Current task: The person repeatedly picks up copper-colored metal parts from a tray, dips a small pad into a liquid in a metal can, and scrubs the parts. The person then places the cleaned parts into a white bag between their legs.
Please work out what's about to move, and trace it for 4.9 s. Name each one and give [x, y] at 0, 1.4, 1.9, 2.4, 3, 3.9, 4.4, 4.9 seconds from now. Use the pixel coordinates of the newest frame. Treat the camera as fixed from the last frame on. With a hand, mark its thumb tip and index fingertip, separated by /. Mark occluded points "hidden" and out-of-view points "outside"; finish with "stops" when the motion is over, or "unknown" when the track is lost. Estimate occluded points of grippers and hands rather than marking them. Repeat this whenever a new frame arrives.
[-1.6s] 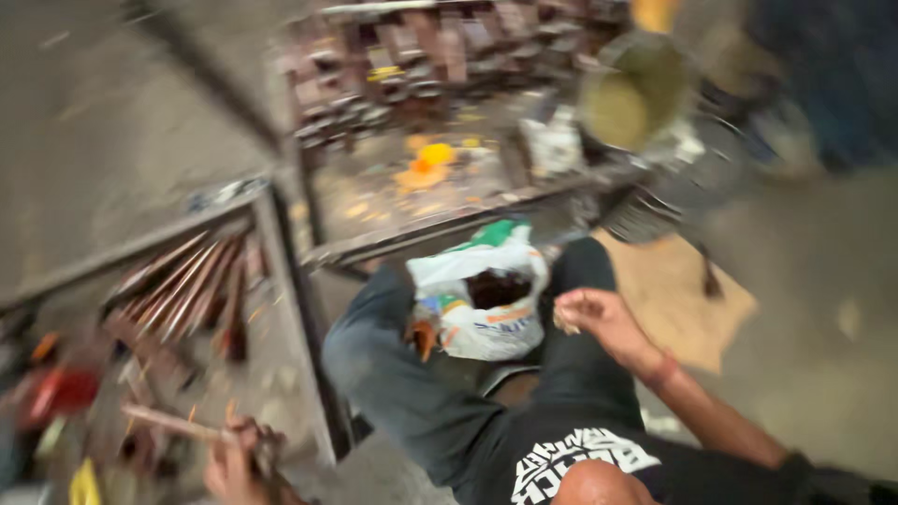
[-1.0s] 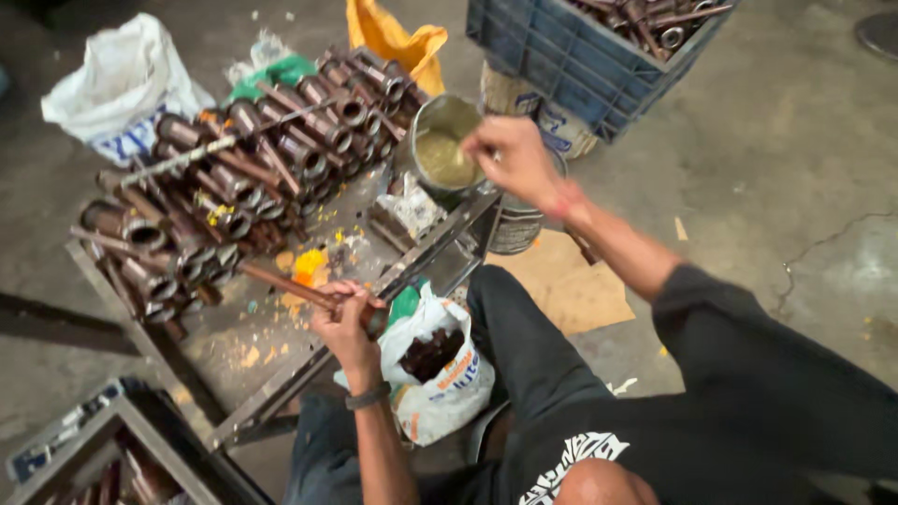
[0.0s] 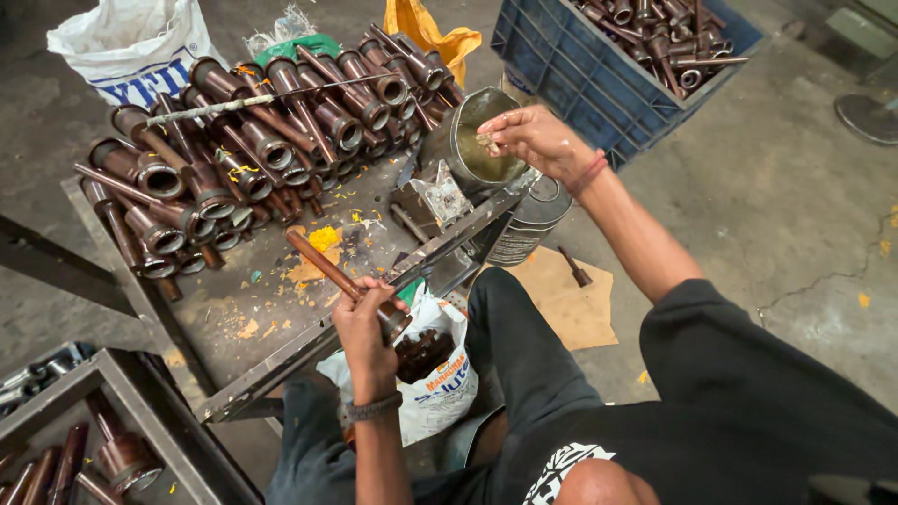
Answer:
small scrubbing pad: [490, 142] [519, 93] [485, 159] [386, 286] [391, 294] [399, 306] [410, 302] [401, 320]
copper-colored metal part: [354, 288] [333, 295] [336, 291] [327, 295] [324, 309] [339, 313] [335, 316] [328, 334]
left hand: [386, 288]/[376, 285] [344, 287]/[343, 280] [352, 288]/[344, 276] [355, 288]/[343, 282] [321, 288]/[340, 293] [333, 290]/[346, 289] [336, 293]/[341, 282] [315, 294]/[338, 312]
right hand: [495, 138]/[484, 133] [503, 112]/[493, 108] [483, 158]/[472, 157] [394, 301]/[389, 294] [404, 326]/[381, 322] [411, 316]/[411, 316] [415, 308]/[417, 306] [405, 325]/[409, 324]

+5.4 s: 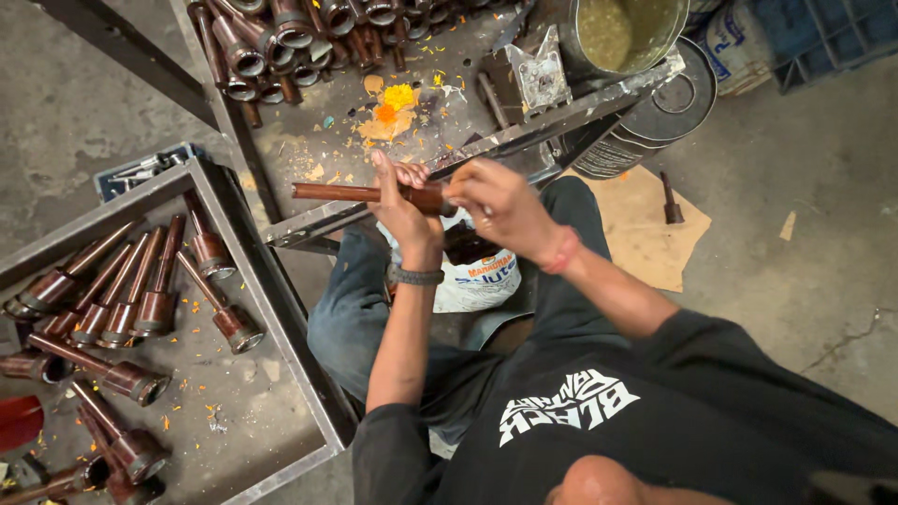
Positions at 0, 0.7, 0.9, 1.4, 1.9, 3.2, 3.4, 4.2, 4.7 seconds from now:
small scrubbing pad: [449, 194] [441, 220] [459, 186] [472, 198] [458, 199] [469, 172] [469, 169] [517, 233] [642, 239]
copper-colored metal part: [379, 195] [382, 194] [392, 190] [384, 183] [386, 167] [408, 164] [411, 162] [473, 143] hidden
left hand: [373, 156]/[400, 182] [367, 162]/[399, 189] [393, 158]/[406, 168] [449, 167]/[416, 169] [434, 155]/[415, 169] [449, 157]/[425, 154] [454, 160]/[427, 155] [503, 190]/[495, 156] [495, 251]/[495, 238]
right hand: [458, 201]/[453, 195] [456, 229]/[441, 222] [461, 182]/[462, 175] [464, 200]/[465, 189] [469, 203]/[460, 200] [473, 172]/[470, 165] [477, 170]/[473, 164] [518, 225]/[515, 220] [645, 229]/[647, 227]

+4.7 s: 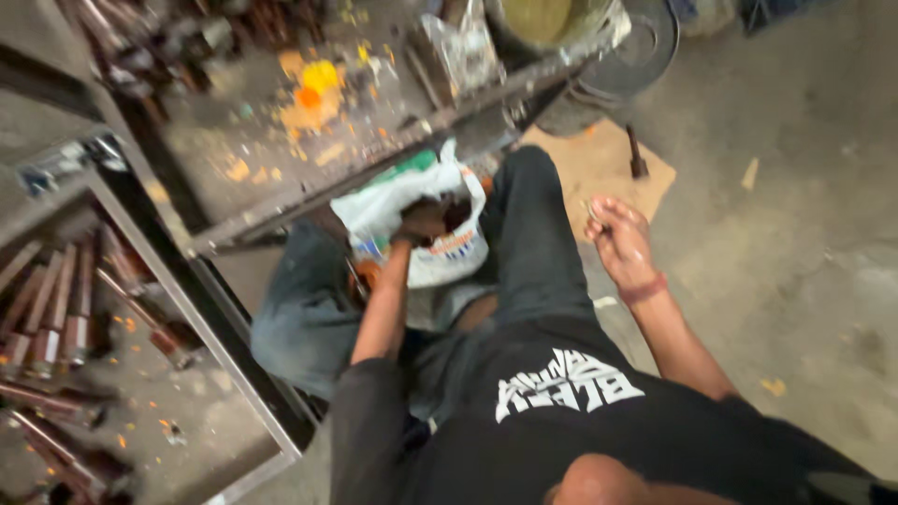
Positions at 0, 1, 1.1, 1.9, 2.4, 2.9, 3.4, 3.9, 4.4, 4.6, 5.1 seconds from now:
small scrubbing pad: [593, 216] [550, 193] [536, 191] [529, 137] [538, 45] outside outside outside outside outside outside
copper-colored metal part: [152, 320] [152, 320] [152, 320] [182, 169] [321, 145] [298, 141] [296, 139] [307, 145] stops
left hand: [451, 230]/[452, 216] [306, 281]/[287, 260] [191, 326]/[162, 328] [242, 155]/[222, 156] [356, 147]/[347, 148] [320, 135]/[322, 141] [314, 132]/[318, 139] [321, 136]/[328, 142] [333, 133]/[337, 144] [330, 134]/[334, 142] [321, 133]/[331, 140]
right hand: [596, 206]/[598, 204] [553, 188]/[553, 181] [540, 186]/[540, 176] [553, 147]/[546, 144] outside outside outside outside outside outside outside

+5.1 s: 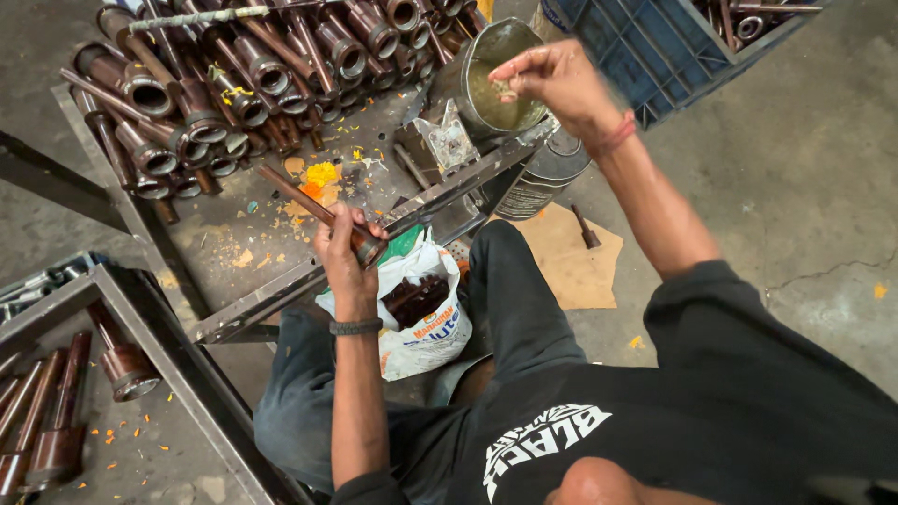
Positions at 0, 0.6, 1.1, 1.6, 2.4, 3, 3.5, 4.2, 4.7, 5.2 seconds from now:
small scrubbing pad: [505, 93] [378, 232] [389, 248] [385, 258] [383, 258] [392, 252] [396, 252] [395, 219] [372, 247] [381, 244]
copper-colored metal part: [328, 219] [320, 223] [308, 237] [306, 247] [301, 248] [314, 243] [309, 251] [304, 260] [311, 266] [326, 260]
left hand: [338, 206]/[344, 213] [341, 216]/[328, 207] [353, 237]/[323, 224] [312, 231]/[317, 234] [301, 233]/[329, 234] [313, 220]/[331, 233] [306, 230]/[334, 225] [290, 227]/[316, 238] [312, 225]/[338, 243] [320, 223]/[341, 242]
right hand: [510, 86]/[498, 75] [390, 237]/[382, 231] [393, 249]/[390, 242] [388, 258]/[379, 251] [386, 259]/[386, 267] [391, 256]/[390, 257] [395, 256]/[393, 257] [413, 217]/[407, 212] [380, 249]/[374, 243] [393, 248]/[382, 244]

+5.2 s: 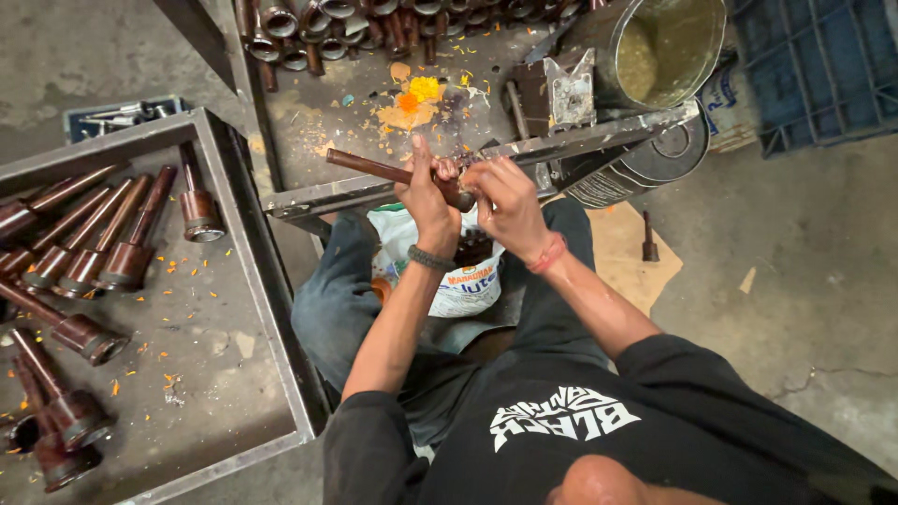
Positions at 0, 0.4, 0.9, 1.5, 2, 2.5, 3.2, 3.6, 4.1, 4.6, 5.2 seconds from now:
small scrubbing pad: [467, 181] [476, 152] [462, 182] [460, 163] [488, 198] [619, 240] [615, 250] [578, 231] [564, 248] [552, 245] [596, 137]
copper-colored metal part: [404, 178] [406, 154] [386, 167] [383, 169] [391, 162] [476, 233] hidden hidden hidden hidden hidden
copper-colored metal part: [198, 201] [198, 201] [198, 201] [198, 201] [198, 201] [198, 201] [198, 201] [198, 201] [225, 253] [263, 325] [525, 249]
left hand: [414, 139]/[426, 165] [449, 145]/[437, 137] [439, 160]/[432, 167] [432, 160]/[424, 162] [427, 152]/[427, 159] [527, 241]/[517, 232] [483, 259]/[475, 257] [401, 262]/[402, 244] [237, 213]/[211, 194] [263, 261]/[243, 263] [528, 266]/[536, 244]
right hand: [477, 189]/[469, 181] [481, 158]/[481, 151] [467, 184]/[462, 176] [462, 163]/[457, 159] [493, 205]/[488, 201] [619, 243]/[622, 241] [620, 249]/[621, 244] [588, 234]/[589, 229] [576, 254]/[570, 247] [563, 245]/[554, 238] [644, 50]/[641, 44]

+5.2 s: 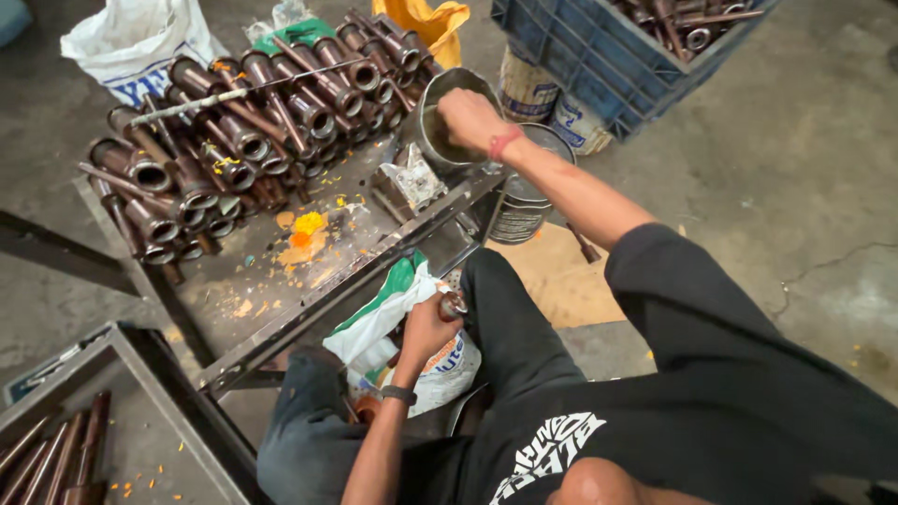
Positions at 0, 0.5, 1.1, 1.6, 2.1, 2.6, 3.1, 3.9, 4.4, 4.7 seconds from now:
small scrubbing pad: [452, 197] [441, 115] [449, 111] [448, 111] [456, 121] [456, 125] [461, 118] [461, 78] [460, 86] [445, 196]
copper-colored metal part: [449, 306] [431, 291] [440, 295] [442, 295] [443, 296] [444, 297] [445, 297] [444, 296] [429, 286] [414, 287]
left hand: [457, 319]/[455, 298] [445, 297]/[433, 286] [449, 305]/[441, 286] [451, 305]/[442, 288] [453, 305]/[441, 289] [454, 306]/[441, 291] [454, 307]/[443, 292] [452, 305]/[442, 288] [440, 295]/[427, 279] [431, 292]/[414, 280]
right hand: [452, 126]/[449, 123] [441, 111]/[434, 110] [457, 102]/[452, 100] [453, 115]/[447, 110] [457, 114]/[450, 117] [454, 113]/[450, 117] [466, 119]/[456, 112] [470, 63]/[463, 68] [470, 89]/[461, 81] [450, 195]/[447, 191]

